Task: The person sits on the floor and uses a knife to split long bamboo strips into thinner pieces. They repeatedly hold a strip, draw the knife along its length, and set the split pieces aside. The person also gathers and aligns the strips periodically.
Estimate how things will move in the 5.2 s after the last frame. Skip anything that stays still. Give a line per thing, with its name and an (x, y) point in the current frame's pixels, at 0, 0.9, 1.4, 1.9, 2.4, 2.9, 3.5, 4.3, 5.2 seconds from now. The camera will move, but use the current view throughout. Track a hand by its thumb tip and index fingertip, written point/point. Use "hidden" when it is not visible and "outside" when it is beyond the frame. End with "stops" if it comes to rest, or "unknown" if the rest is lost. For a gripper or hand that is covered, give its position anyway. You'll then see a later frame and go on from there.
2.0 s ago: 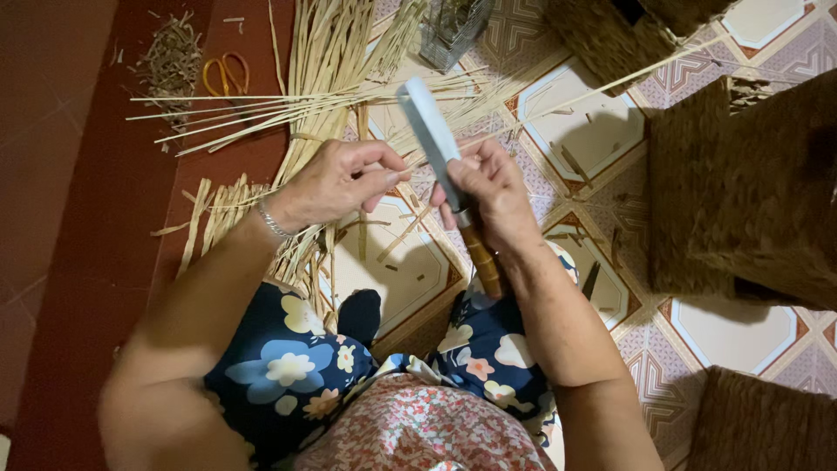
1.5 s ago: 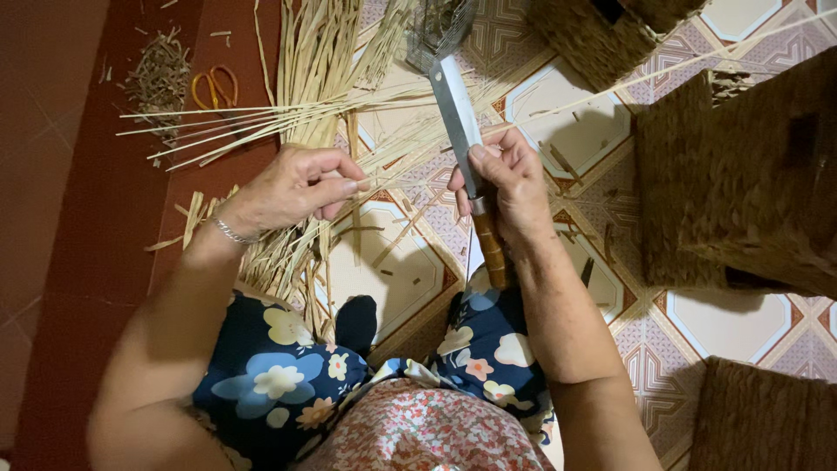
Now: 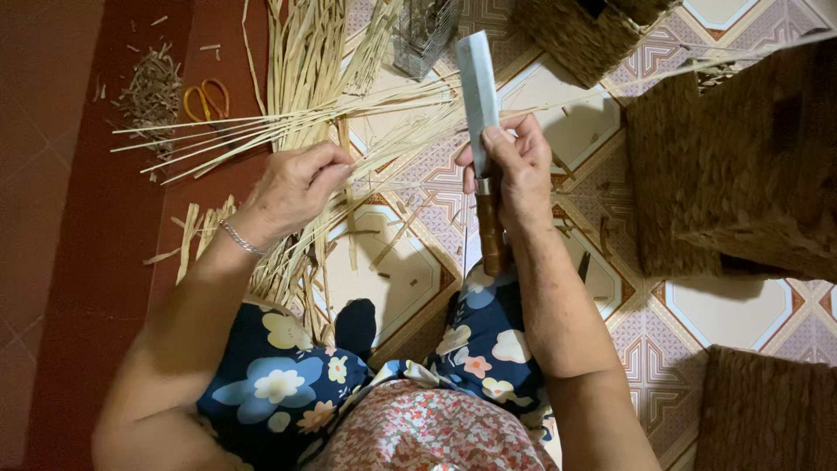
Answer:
knife with wooden handle: (484, 154) (431, 182) (441, 172) (434, 169) (430, 179) (474, 159) (422, 182) (475, 160) (444, 175)
long thin bamboo strip: (536, 113) (506, 118) (452, 135) (476, 122) (424, 152) (414, 150) (410, 157) (348, 171) (332, 197)
left hand: (349, 165)/(352, 170) (368, 182)/(376, 178) (337, 189)/(346, 189) (349, 181)/(356, 175) (358, 184)/(364, 184) (320, 180)/(326, 177) (383, 171)/(390, 170) (325, 179)/(336, 176) (376, 183)/(379, 184)
right hand: (490, 126)/(495, 125) (431, 162)/(434, 157) (442, 148)/(446, 143) (434, 145)/(438, 142) (432, 155)/(438, 147) (478, 131)/(486, 134) (422, 161)/(427, 156) (482, 133)/(486, 132) (447, 152)/(452, 150)

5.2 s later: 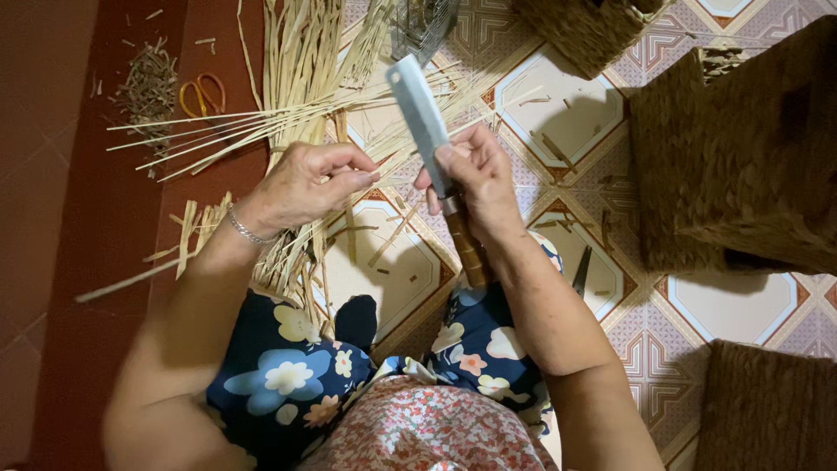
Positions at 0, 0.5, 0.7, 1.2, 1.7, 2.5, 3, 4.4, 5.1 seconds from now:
knife with wooden handle: (439, 170) (481, 156) (510, 146) (425, 190) (465, 172) (462, 167) (489, 158) (511, 158) (480, 166)
long thin bamboo strip: (327, 194) (287, 208) (268, 205) (326, 192) (406, 148) (415, 149) (403, 149) (287, 197) (361, 119)
left hand: (371, 179)/(374, 180) (336, 183)/(341, 181) (329, 182)/(337, 180) (377, 167)/(379, 172) (364, 164)/(369, 166) (371, 170)/(374, 165) (336, 171)/(343, 166) (326, 180)/(336, 173) (351, 133)/(355, 134)
right hand: (443, 146)/(448, 145) (491, 130)/(497, 130) (517, 115)/(521, 121) (422, 159)/(422, 150) (463, 141)/(457, 126) (466, 142)/(465, 137) (498, 128)/(499, 130) (522, 129)/(524, 133) (486, 131)/(477, 112)

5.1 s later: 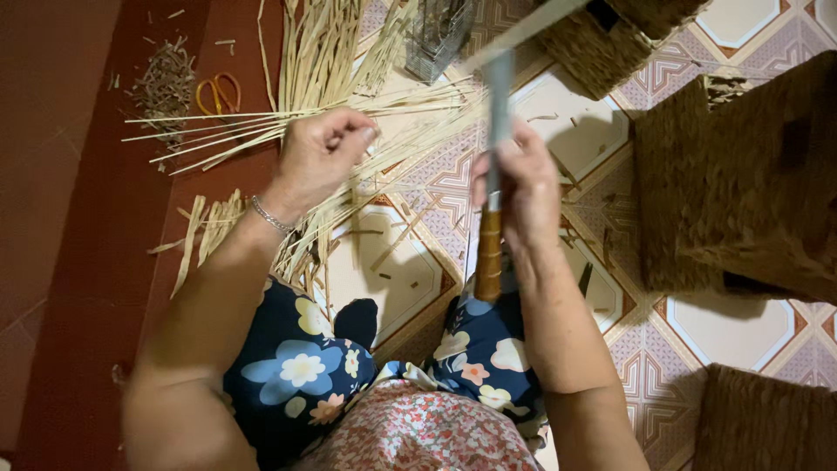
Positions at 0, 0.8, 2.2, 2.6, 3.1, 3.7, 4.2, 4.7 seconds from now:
knife with wooden handle: (496, 173) (543, 158) (490, 169) (477, 179) (490, 170) (515, 168) (550, 164) (503, 171)
long thin bamboo strip: (379, 120) (507, 125) (505, 133) (449, 156) (449, 149) (319, 184) (210, 84) (176, 38)
left hand: (369, 133)/(373, 135) (354, 163)/(366, 164) (364, 176)/(376, 176) (390, 178)/(392, 180) (372, 171)/(380, 172) (352, 174)/(357, 179) (227, 47)/(230, 55) (124, 62)/(104, 51)
right hand: (504, 139)/(495, 120) (553, 128)/(552, 105) (497, 141)/(498, 148) (479, 155)/(481, 153) (496, 143)/(499, 142) (525, 144)/(528, 144) (573, 131)/(563, 131) (507, 145)/(499, 126)

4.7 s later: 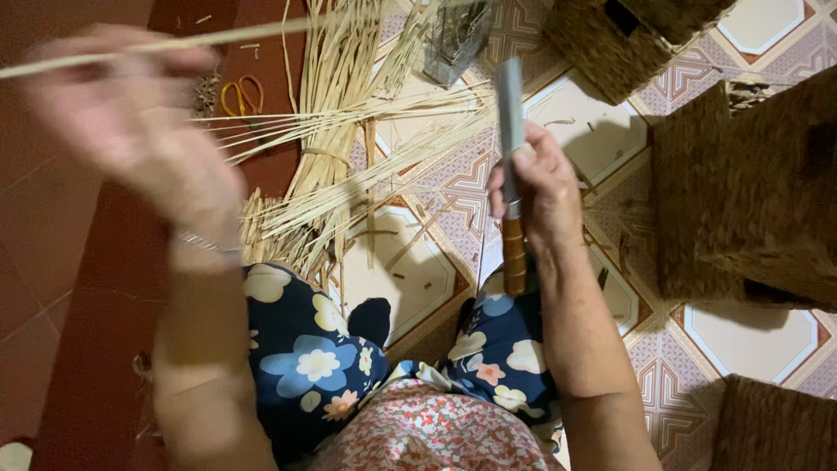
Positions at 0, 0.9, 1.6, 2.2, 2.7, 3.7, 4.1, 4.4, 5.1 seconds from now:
knife with wooden handle: (511, 175) (476, 180) (455, 192) (483, 181) (444, 199) (486, 175) (463, 194) (486, 182) (576, 170)
long thin bamboo strip: (196, 41) (483, 126) (483, 137) (465, 152) (465, 156) (403, 173) (366, 200) (349, 202) (251, 205)
left hand: (146, 64)/(127, 53) (407, 143)/(406, 135) (419, 170)/(424, 165) (389, 180)/(389, 180) (417, 176)/(427, 167) (388, 185)/(391, 181) (402, 190)/(406, 189) (389, 190)/(393, 187) (323, 180)/(330, 176)
right hand: (516, 149)/(509, 131) (480, 152)/(468, 134) (452, 165)/(453, 158) (488, 151)/(493, 150) (442, 175)/(447, 168) (487, 150)/(492, 149) (464, 166)/(466, 165) (494, 155)/(496, 155) (584, 137)/(585, 140)

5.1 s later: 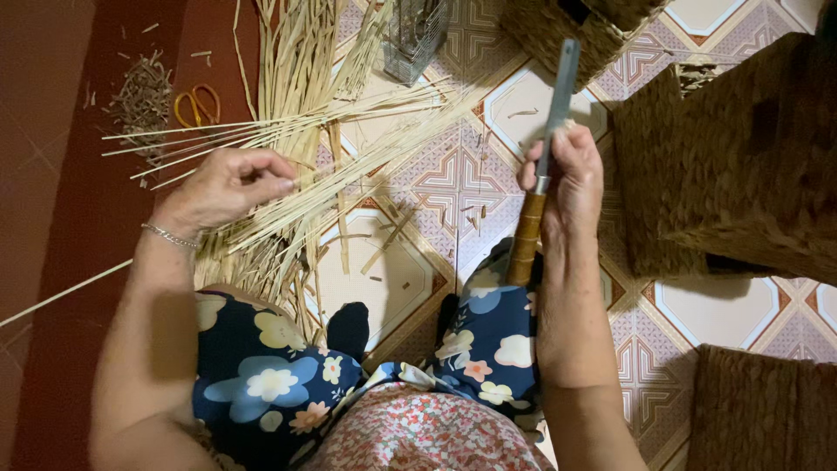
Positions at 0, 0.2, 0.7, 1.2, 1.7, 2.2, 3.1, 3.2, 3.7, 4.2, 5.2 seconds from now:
knife with wooden handle: (547, 160) (535, 160) (525, 149) (514, 126) (516, 103) (520, 120) (464, 146) (437, 160) (455, 143) (469, 134) (465, 145)
long thin bamboo strip: (222, 218) (245, 160) (201, 126) hidden hidden hidden hidden hidden hidden hidden hidden
long thin bamboo strip: hidden hidden hidden hidden (330, 148) (367, 133) (408, 103) (428, 95) (417, 108) (389, 116) (380, 137)
left hand: (296, 187)/(303, 184) (279, 149)/(281, 151) (270, 115)/(290, 106) (303, 82)/(318, 67) (324, 161)/(327, 162) (369, 140)/(378, 139) (364, 132)/(368, 130) (373, 134)/(378, 129) (352, 142)/(359, 140) (322, 150)/(329, 144) (343, 156)/(352, 146)
right hand: (552, 127)/(553, 130) (552, 130)/(547, 133) (535, 123)/(527, 111) (523, 108)/(519, 99) (526, 80)/(521, 75) (526, 94)/(521, 82) (464, 119)/(458, 86) (433, 132)/(423, 103) (452, 113)/(449, 97) (471, 100)/(472, 89) (464, 114)/(466, 100)

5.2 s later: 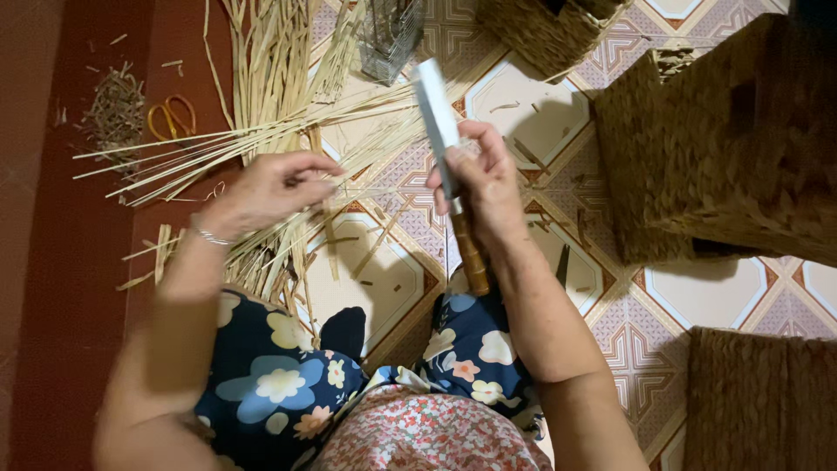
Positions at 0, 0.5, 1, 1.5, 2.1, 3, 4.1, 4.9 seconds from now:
knife with wooden handle: (450, 178) (467, 173) (502, 162) (419, 176) (417, 148) (448, 142) (567, 113) (531, 117)
long thin bamboo strip: (366, 173) (295, 200) (237, 97) (214, 80) (374, 101) (390, 116) (179, 135) hidden
left hand: (330, 191)/(339, 180) (323, 188)/(334, 183) (235, 76)/(240, 85) (164, 87)/(170, 78) (317, 129)/(324, 132) (311, 152)/(320, 146) (188, 134)/(194, 128) (239, 130)/(245, 111)
right hand: (448, 149)/(448, 134) (471, 143)/(471, 130) (512, 131)/(511, 111) (413, 149)/(393, 117) (408, 112)/(400, 90) (448, 107)/(448, 93) (582, 78)/(585, 62) (546, 87)/(539, 90)

